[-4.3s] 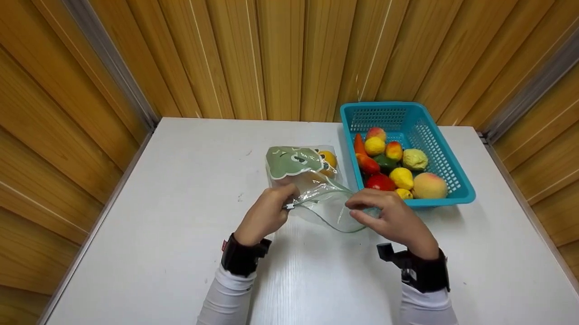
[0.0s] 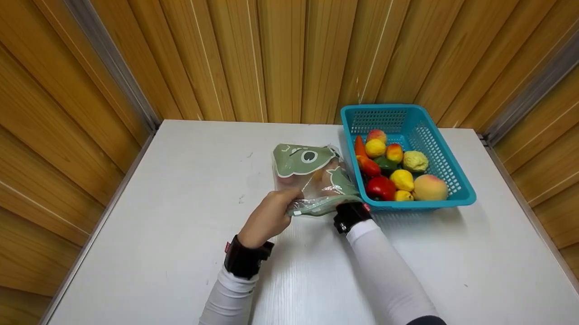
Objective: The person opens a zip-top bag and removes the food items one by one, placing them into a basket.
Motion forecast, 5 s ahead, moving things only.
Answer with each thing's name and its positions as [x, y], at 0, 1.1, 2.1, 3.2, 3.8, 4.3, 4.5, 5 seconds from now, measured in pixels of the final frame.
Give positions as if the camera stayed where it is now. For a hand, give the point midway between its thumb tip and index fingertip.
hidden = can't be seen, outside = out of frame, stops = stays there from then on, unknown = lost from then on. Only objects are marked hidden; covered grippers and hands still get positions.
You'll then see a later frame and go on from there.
large orange: hidden [316, 199] [332, 214] [340, 224] [349, 224] [364, 217] [373, 211] [387, 192]

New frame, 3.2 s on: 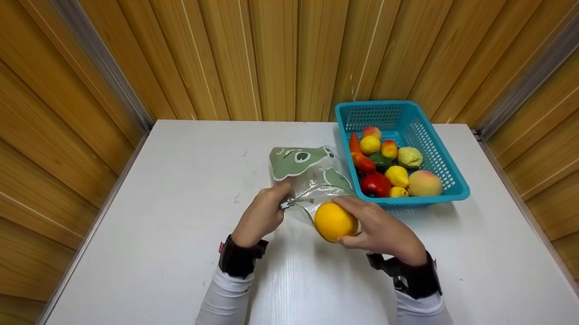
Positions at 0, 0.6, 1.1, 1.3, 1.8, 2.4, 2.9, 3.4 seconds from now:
large orange: [336, 221] [345, 222] [360, 214] [368, 208] [382, 188] [394, 151] [400, 128] [401, 131]
right hand: [339, 222] [351, 223] [366, 214] [375, 207] [391, 189] [401, 150] [405, 127] [405, 132]

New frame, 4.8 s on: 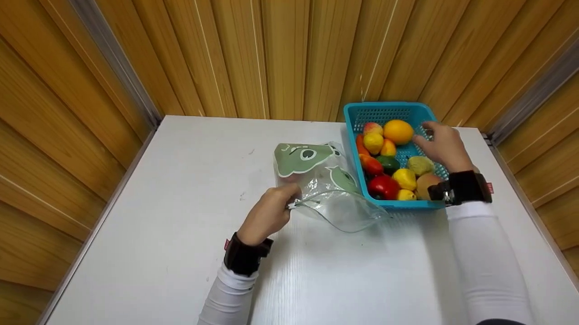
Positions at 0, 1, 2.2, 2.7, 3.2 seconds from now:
right hand: [423, 133] [380, 173] [332, 215] [321, 203] unknown

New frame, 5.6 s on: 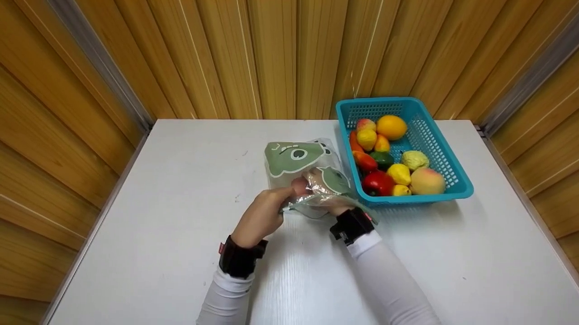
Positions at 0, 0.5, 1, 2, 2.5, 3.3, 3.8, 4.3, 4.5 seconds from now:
pinkish-red apple: hidden [306, 195] [314, 205] [321, 211] [324, 213] [329, 218] [330, 219] [335, 217] [338, 216]

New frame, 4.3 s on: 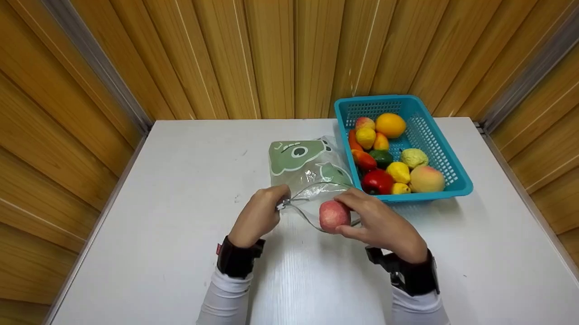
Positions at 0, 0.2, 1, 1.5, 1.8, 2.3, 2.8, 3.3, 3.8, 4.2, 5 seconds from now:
pinkish-red apple: [335, 216] [338, 215] [348, 209] [354, 206] [358, 202] [371, 188] [389, 165] [396, 147] [405, 132] [405, 132] [399, 143]
right hand: [338, 217] [340, 215] [351, 210] [359, 206] [366, 203] [381, 190] [398, 166] [405, 148] [412, 133] [410, 132] [402, 144]

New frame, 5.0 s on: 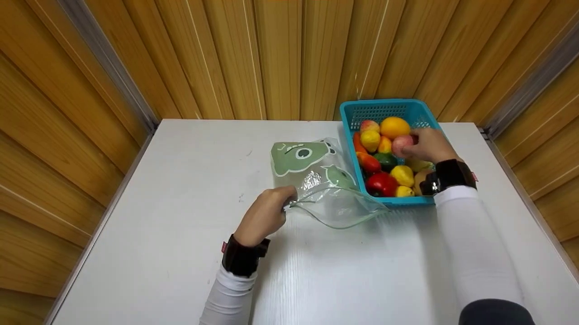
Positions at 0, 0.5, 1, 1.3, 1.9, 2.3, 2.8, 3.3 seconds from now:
right hand: [407, 148] [414, 142] [410, 136] [410, 135] [388, 164] [361, 194] [342, 219] [328, 216]

